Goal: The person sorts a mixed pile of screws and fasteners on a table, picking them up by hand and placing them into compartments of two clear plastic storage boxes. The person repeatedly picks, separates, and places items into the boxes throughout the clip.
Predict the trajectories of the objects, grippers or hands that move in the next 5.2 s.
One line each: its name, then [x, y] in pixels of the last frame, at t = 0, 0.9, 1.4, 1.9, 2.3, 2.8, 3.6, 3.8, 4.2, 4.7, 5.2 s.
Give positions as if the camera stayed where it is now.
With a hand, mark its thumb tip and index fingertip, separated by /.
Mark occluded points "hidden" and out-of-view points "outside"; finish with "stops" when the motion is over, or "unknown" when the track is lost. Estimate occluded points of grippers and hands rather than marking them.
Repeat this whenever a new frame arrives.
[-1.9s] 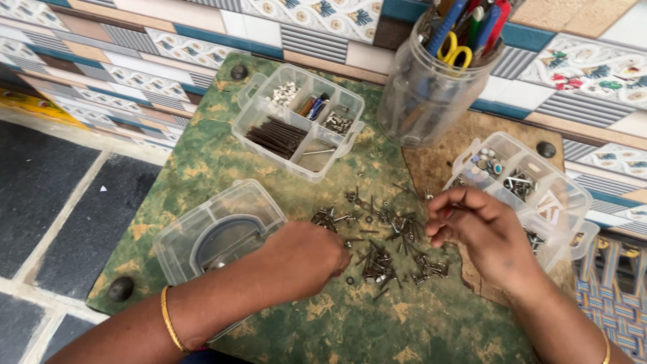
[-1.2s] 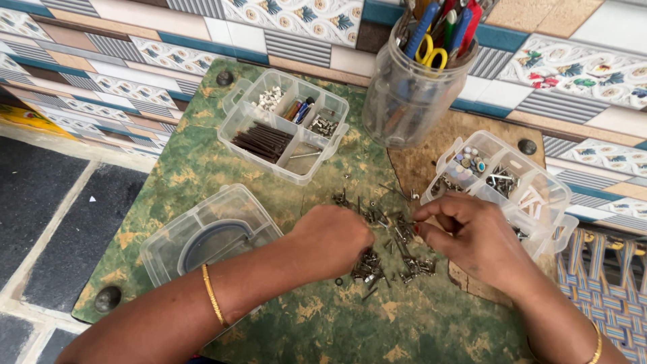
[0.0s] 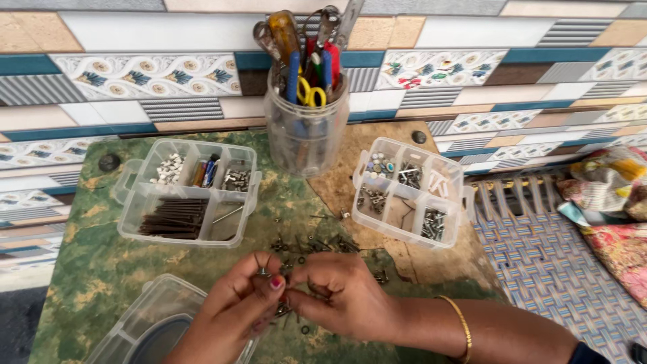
left hand: [275, 279]/[280, 276] [181, 189]/[213, 191] [293, 273]/[307, 245] [258, 260]/[253, 220] [233, 303]/[232, 289] [241, 285]/[251, 269] [251, 287]/[267, 259] [257, 279]/[270, 255] [275, 293]/[279, 282] [279, 287]/[270, 281] [254, 266]/[265, 264]
right hand: [289, 298]/[290, 289] [272, 191]/[264, 217] [321, 259]/[281, 303] [448, 187]/[419, 194] [316, 263]/[309, 252] [312, 259]/[306, 249] [390, 205]/[388, 195] [413, 203]/[423, 192] [148, 298]/[129, 235] outside [236, 300]/[222, 280]

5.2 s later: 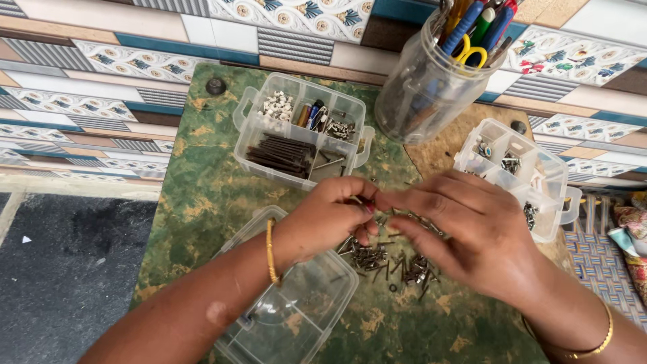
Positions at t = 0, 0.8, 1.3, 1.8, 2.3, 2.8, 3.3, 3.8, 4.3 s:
left hand: [375, 210]/[383, 211] [337, 249]/[327, 244] [357, 237]/[349, 231] [366, 229]/[370, 217] [362, 256]/[360, 254] [351, 246]/[344, 243] [362, 265]/[353, 263] [356, 262]/[353, 255] [354, 259]/[356, 253]
right hand: [394, 233]/[393, 210] [403, 247]/[401, 238] [381, 248]/[378, 227] [524, 151]/[533, 148] [404, 244]/[401, 235] [382, 262]/[383, 253] [394, 264]/[398, 253] [409, 270]/[405, 268] [405, 276]/[412, 271]

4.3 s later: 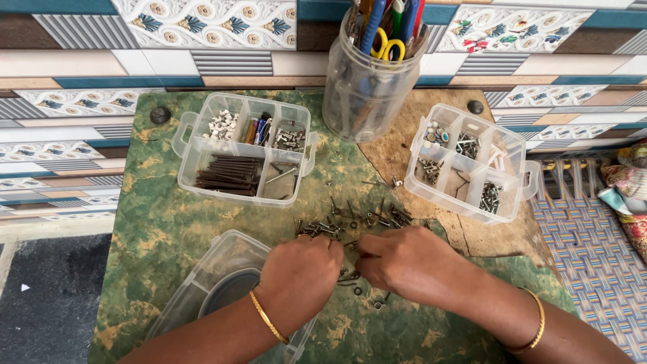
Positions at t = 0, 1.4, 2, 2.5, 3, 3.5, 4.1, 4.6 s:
left hand: [325, 268]/[326, 262] [370, 223]/[364, 229] [462, 112]/[453, 170] [476, 117]/[462, 135] [461, 158]/[470, 146] [312, 126]/[312, 119] [364, 273]/[352, 267] [357, 275]/[358, 261]
right hand: [373, 279]/[379, 273] [483, 140]/[480, 138] [530, 87]/[478, 101] [565, 83]/[494, 92] [562, 88]/[467, 93] [468, 130]/[444, 124] [384, 256]/[391, 250] [412, 264]/[409, 256]

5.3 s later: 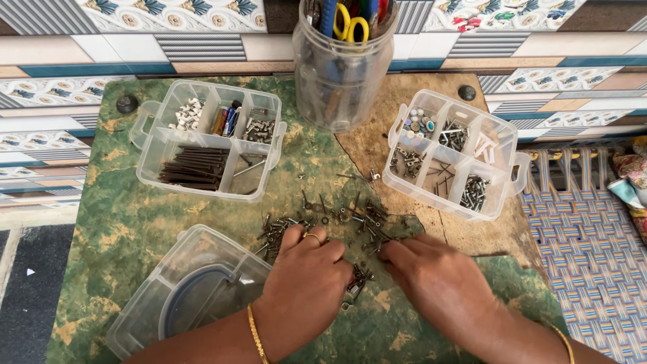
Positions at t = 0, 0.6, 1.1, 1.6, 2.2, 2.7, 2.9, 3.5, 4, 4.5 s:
bunch of thin rusty nails: hidden hidden [417, 225] [454, 173] [433, 168] [438, 173] [440, 174] [447, 180] stops
left hand: [337, 283]/[333, 286] [348, 276]/[343, 266] [393, 262]/[390, 258] [443, 174]/[446, 166] [404, 156]/[413, 148] [347, 192]/[355, 183] [356, 207]/[367, 198] [393, 255]/[385, 254] [358, 229]/[360, 225] [381, 270]/[367, 266]
right hand: [386, 272]/[395, 263] [397, 281]/[403, 267] [438, 230]/[426, 223] [476, 165]/[468, 150] [446, 170]/[444, 141] [444, 166]/[440, 138] [447, 170]/[442, 140] [409, 257]/[410, 244] [424, 229]/[416, 211] [411, 255]/[409, 244]

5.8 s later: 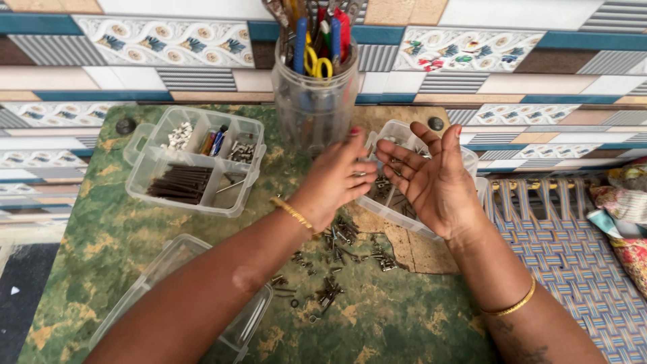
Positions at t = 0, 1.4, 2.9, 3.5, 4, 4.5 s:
left hand: [357, 132]/[366, 150] [227, 261]/[214, 252] [243, 253]/[244, 251] [244, 273]/[236, 271] [251, 246]/[251, 255] [233, 246]/[252, 228]
right hand: [462, 129]/[411, 126] [296, 217]/[293, 213] [285, 202]/[281, 196] [288, 202]/[295, 197] [254, 259]/[259, 247] [427, 217]/[447, 210]

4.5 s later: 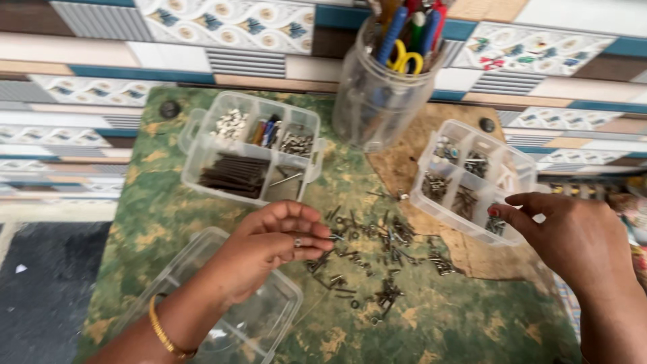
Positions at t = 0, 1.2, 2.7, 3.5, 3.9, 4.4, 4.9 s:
left hand: [299, 238]/[316, 219] [314, 247]/[320, 228] [302, 253]/[324, 230] [311, 271]/[305, 269] [309, 262]/[309, 252] [313, 270]/[317, 258] [310, 276]/[310, 274]
right hand: [496, 213]/[516, 205] [521, 183]/[500, 176] [360, 237]/[359, 229] [350, 237]/[347, 226] [344, 250]/[348, 239] [338, 251]/[339, 241] [344, 243]/[347, 235]

